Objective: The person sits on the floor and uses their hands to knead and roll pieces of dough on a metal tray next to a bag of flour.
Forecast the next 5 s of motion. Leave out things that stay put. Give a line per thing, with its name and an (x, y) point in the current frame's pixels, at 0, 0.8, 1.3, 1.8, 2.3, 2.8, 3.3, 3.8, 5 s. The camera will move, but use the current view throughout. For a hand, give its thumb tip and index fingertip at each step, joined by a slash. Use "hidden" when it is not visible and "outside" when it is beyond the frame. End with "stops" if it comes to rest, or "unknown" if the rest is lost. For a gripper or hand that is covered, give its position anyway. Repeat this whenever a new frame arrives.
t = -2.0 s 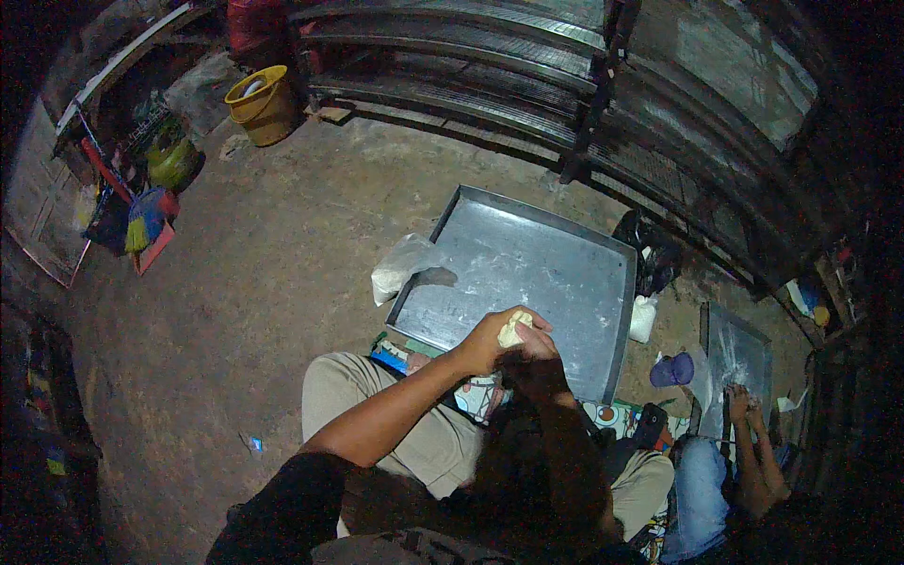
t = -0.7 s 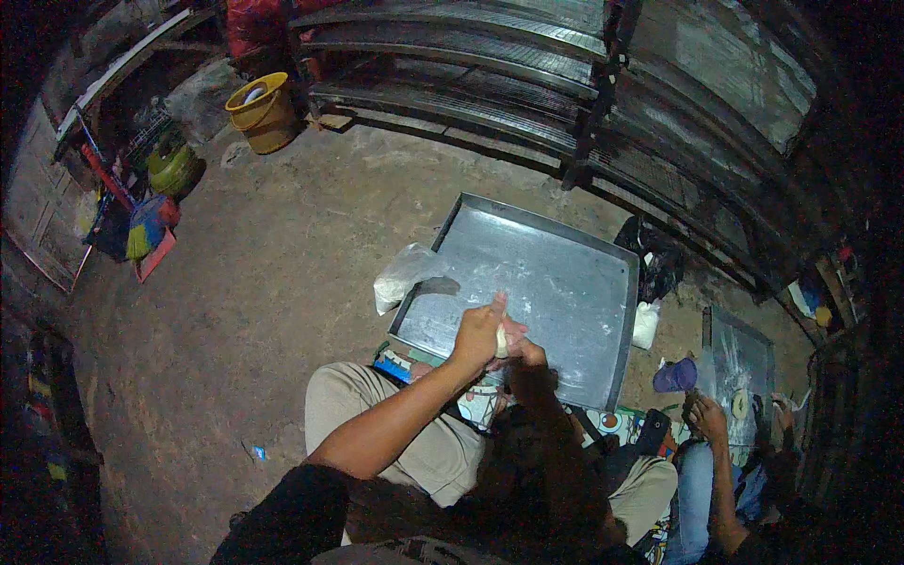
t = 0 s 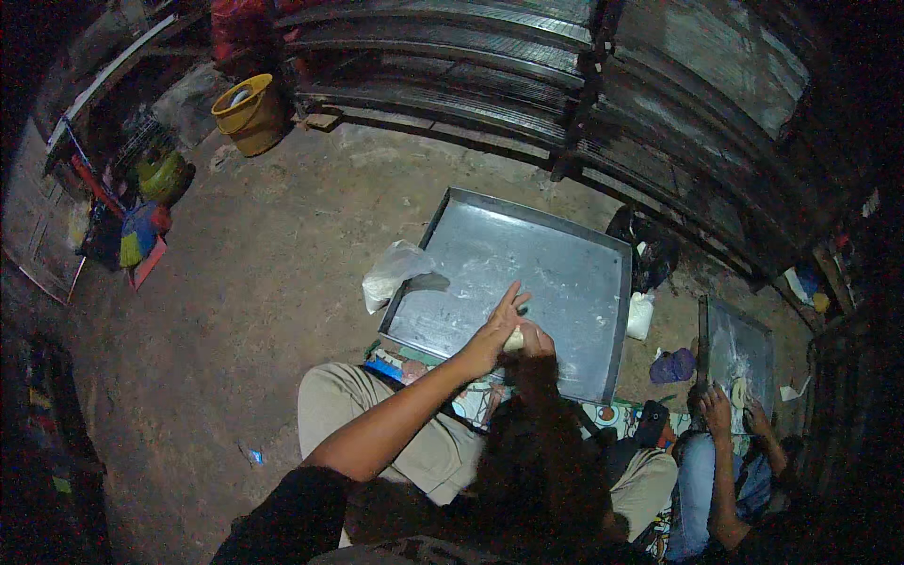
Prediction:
pale dough ball: (514, 339) (514, 327) (506, 320) (512, 311) (516, 322) (502, 320) (490, 328) (500, 324) (517, 332)
left hand: (511, 313)/(519, 286) (521, 322)/(526, 290) (502, 300)/(512, 311) (498, 299)/(526, 299) (528, 322)/(537, 303) (496, 293)/(521, 305) (489, 293)/(495, 321) (494, 290)/(521, 309) (531, 359)/(537, 295)
right hand: (510, 344)/(522, 319) (526, 316)/(518, 307) (498, 332)/(517, 293) (526, 308)/(506, 312) (530, 313)/(525, 324) (523, 312)/(497, 320) (493, 325)/(482, 341) (496, 331)/(489, 332) (515, 328)/(511, 320)

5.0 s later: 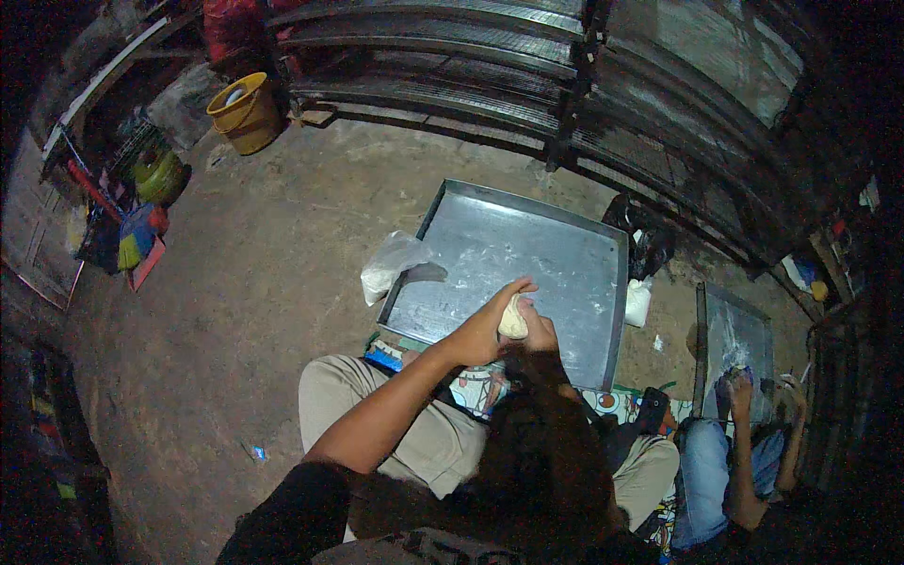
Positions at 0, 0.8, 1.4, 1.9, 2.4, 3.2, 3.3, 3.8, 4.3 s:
pale dough ball: (513, 319) (499, 316) (497, 323) (500, 327) (493, 323) (495, 311) (493, 310) (528, 315) (527, 312)
left hand: (527, 346)/(531, 281) (492, 282)/(521, 295) (510, 302)/(526, 293) (503, 297)/(518, 269) (490, 283)/(517, 284) (466, 273)/(505, 275) (471, 277)/(513, 285) (530, 340)/(531, 296) (523, 313)/(528, 294)
right hand: (511, 316)/(506, 308) (496, 320)/(492, 325) (512, 318)/(498, 321) (506, 317)/(485, 312) (503, 313)/(494, 303) (509, 307)/(505, 305) (509, 303)/(505, 301) (539, 292)/(518, 313) (547, 296)/(529, 296)

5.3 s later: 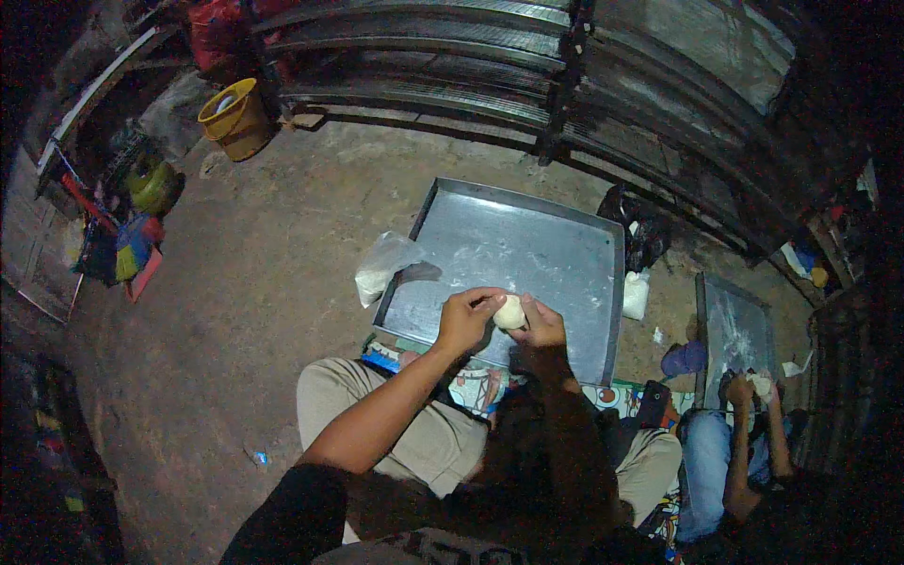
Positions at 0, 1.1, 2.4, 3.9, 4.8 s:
pale dough ball: (508, 312) (493, 306) (511, 303) (518, 308) (487, 312)
left hand: (501, 299)/(503, 296) (497, 290)/(512, 286) (506, 301)/(509, 290) (524, 316)/(530, 284) (476, 283)/(503, 293)
right hand: (523, 300)/(510, 300) (516, 297)/(491, 307) (518, 304)/(521, 301) (520, 304)/(510, 303) (490, 313)/(480, 306)

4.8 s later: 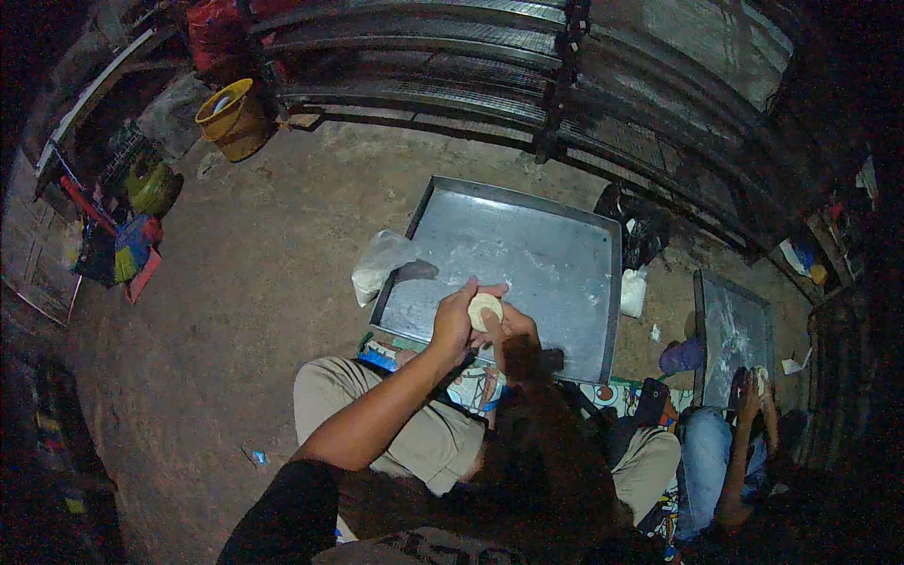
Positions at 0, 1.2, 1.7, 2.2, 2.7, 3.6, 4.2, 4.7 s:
pale dough ball: (484, 311) (500, 311) (525, 323) (541, 326) (510, 316) (519, 317) (524, 325) (498, 320)
left hand: (473, 281)/(500, 292) (481, 277)/(515, 294) (528, 355)/(532, 307) (530, 365)/(539, 316) (517, 319)/(501, 313) (525, 328)/(509, 337) (528, 342)/(521, 333) (499, 296)/(496, 310)
right hand: (487, 311)/(477, 305) (505, 307)/(492, 305) (537, 299)/(506, 302) (574, 331)/(541, 329) (543, 280)/(516, 298) (552, 281)/(530, 305) (548, 275)/(529, 302) (512, 296)/(503, 307)

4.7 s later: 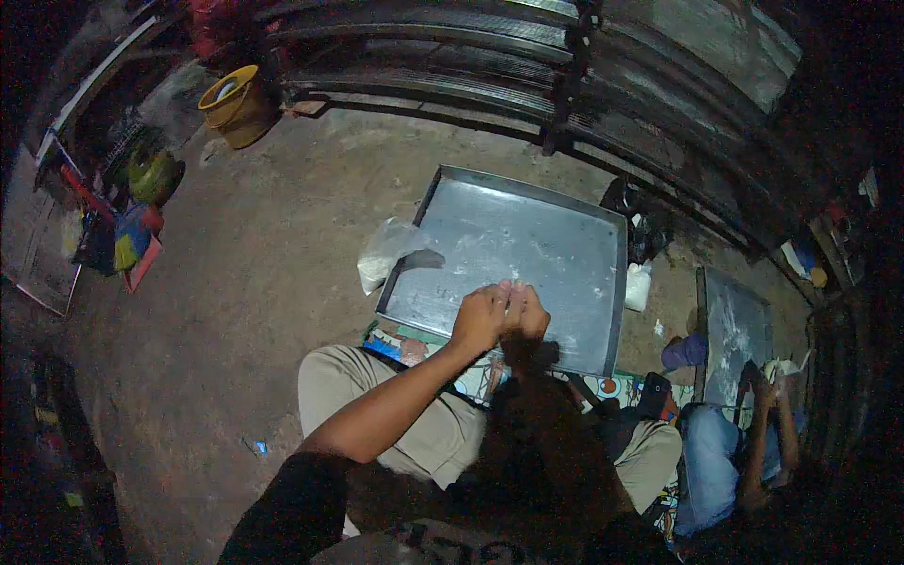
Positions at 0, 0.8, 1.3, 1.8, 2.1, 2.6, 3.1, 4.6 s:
pale dough ball: (506, 309) (526, 321) (516, 319) (506, 318) (525, 305) (540, 294) (528, 295) (502, 309)
left hand: (508, 286)/(503, 299) (521, 293)/(517, 306) (512, 294)/(503, 302) (506, 279)/(511, 303) (522, 292)/(520, 285) (530, 300)/(523, 271) (528, 298)/(519, 288) (501, 271)/(509, 298)
right hand: (521, 286)/(511, 297) (551, 296)/(523, 310) (519, 278)/(513, 304) (530, 281)/(509, 305) (547, 278)/(539, 284) (564, 279)/(545, 277) (545, 276)/(531, 290) (489, 317)/(494, 308)

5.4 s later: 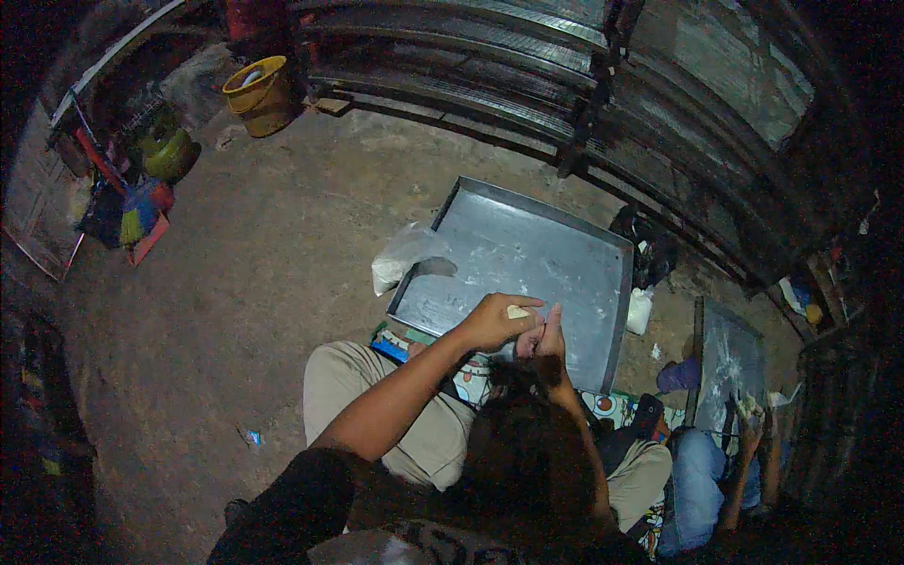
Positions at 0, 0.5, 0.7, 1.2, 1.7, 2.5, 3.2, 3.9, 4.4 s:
pale dough ball: (518, 314) (499, 306) (495, 319) (532, 310) (515, 318) (507, 312) (524, 316) (524, 306) (513, 304)
left hand: (534, 323)/(539, 308) (509, 287)/(518, 282) (502, 287)/(503, 295) (529, 303)/(545, 287) (514, 292)/(526, 309) (509, 294)/(507, 291) (529, 309)/(528, 301) (521, 296)/(530, 289) (513, 289)/(513, 287)
right hand: (545, 317)/(521, 321) (511, 311)/(506, 321) (503, 312)/(495, 323) (554, 298)/(526, 302) (510, 317)/(506, 307) (522, 295)/(500, 305) (542, 304)/(519, 303) (542, 303)/(520, 310) (517, 304)/(515, 304)

